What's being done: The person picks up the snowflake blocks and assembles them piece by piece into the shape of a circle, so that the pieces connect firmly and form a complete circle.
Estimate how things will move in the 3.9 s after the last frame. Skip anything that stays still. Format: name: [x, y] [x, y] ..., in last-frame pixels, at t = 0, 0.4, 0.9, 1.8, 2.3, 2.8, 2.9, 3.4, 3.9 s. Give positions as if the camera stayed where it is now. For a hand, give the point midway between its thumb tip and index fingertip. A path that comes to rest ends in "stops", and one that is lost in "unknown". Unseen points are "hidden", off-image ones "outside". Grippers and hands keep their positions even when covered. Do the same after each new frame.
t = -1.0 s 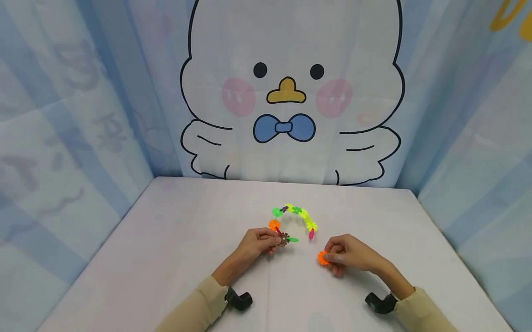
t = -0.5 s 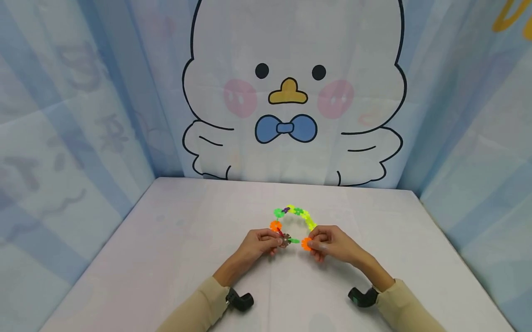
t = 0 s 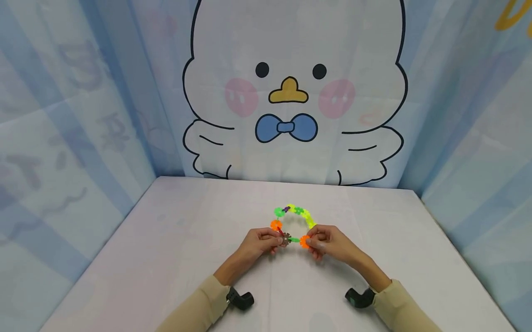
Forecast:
orange snowflake block: [305, 243] [304, 243] [303, 243] [293, 236] [287, 238] stops
right hand: [307, 241] [305, 242] [305, 242] [295, 236] [291, 237] [312, 227] [309, 230] [303, 231] [302, 232]

